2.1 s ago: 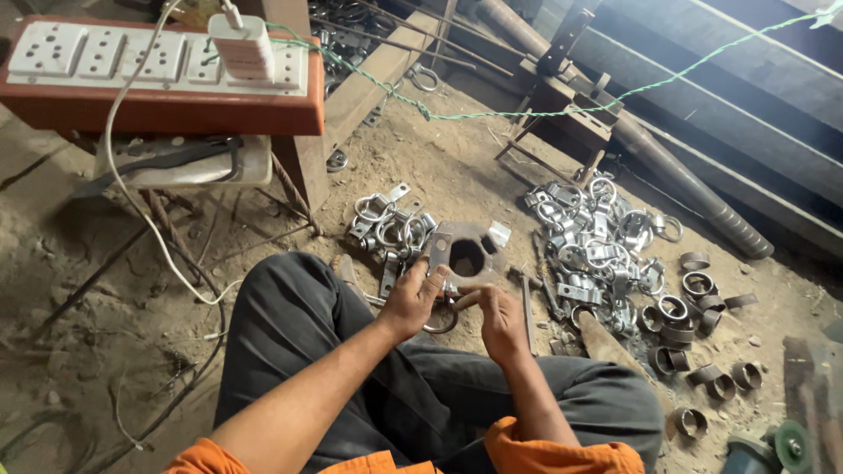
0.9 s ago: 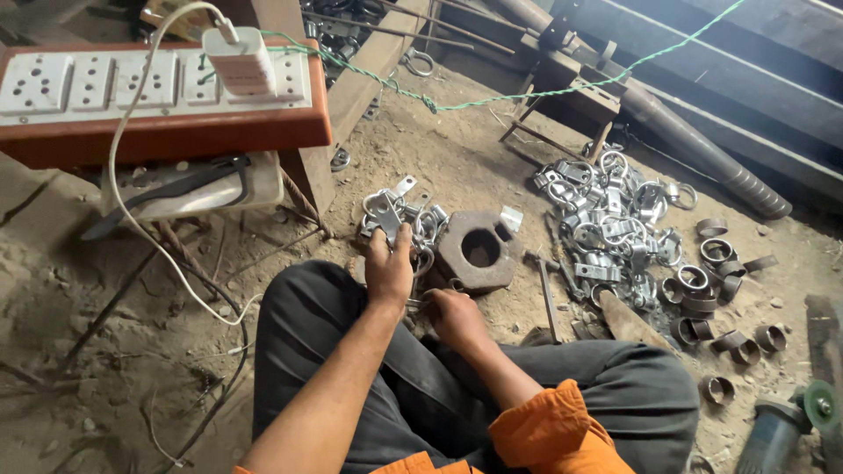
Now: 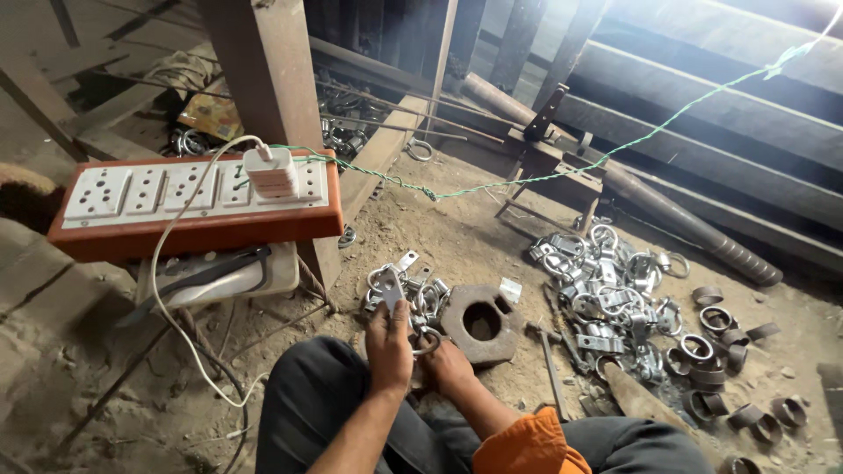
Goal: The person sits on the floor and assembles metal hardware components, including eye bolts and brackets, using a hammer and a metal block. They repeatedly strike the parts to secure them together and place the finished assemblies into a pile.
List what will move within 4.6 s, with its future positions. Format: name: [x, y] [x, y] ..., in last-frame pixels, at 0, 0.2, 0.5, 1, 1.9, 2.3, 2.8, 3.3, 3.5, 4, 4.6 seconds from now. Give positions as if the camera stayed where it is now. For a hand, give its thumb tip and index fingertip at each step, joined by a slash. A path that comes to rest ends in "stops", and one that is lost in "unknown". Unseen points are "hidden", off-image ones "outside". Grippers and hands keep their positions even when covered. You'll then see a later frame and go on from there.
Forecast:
metal bracket with eye bolt ring: [400, 305] [393, 308] [382, 305] [385, 306] [426, 344] [440, 365] [432, 331] [436, 341] [446, 361] [437, 336] [440, 361]
small open-end wrench: hidden hidden hidden hidden [476, 378] [480, 375] [462, 388] [492, 384] [483, 384] [458, 384] [470, 383]
left hand: [400, 303]/[412, 313] [393, 304]/[401, 307] [379, 297]/[391, 302] [382, 296]/[393, 297] [418, 314]/[429, 332] [439, 326]/[445, 351] [425, 316]/[429, 320] [424, 314]/[436, 322] [442, 328]/[457, 341] [427, 320]/[429, 333] [432, 319]/[447, 336]
right hand: [422, 358]/[415, 346] [423, 357]/[422, 355] [419, 363]/[419, 360] [407, 352]/[410, 345] [480, 394]/[470, 386] [485, 386]/[477, 372] [468, 381]/[461, 406] [487, 380]/[500, 400] [482, 386]/[500, 398] [466, 387]/[464, 417] [469, 381]/[477, 407]

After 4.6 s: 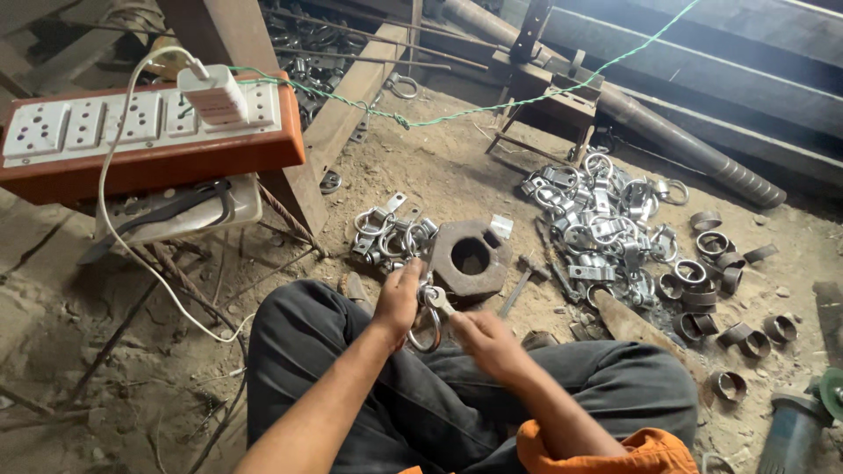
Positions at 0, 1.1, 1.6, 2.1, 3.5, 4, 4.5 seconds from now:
metal bracket with eye bolt ring: [425, 298] [425, 275] [426, 303] [426, 275] [418, 272] [428, 308] [430, 276]
small open-end wrench: [454, 316] [438, 324] [459, 312] [440, 324] [446, 315] [460, 317] [433, 326]
left hand: [416, 257]/[432, 273] [411, 261]/[416, 276] [422, 269]/[432, 288] [412, 262]/[416, 275] [404, 256]/[412, 270] [427, 271]/[438, 292] [411, 265]/[417, 277]
right hand: [454, 314]/[463, 339] [443, 329]/[443, 357] [460, 316]/[481, 329] [451, 321]/[454, 351] [452, 316]/[456, 349] [458, 320]/[475, 336] [440, 329]/[435, 363]

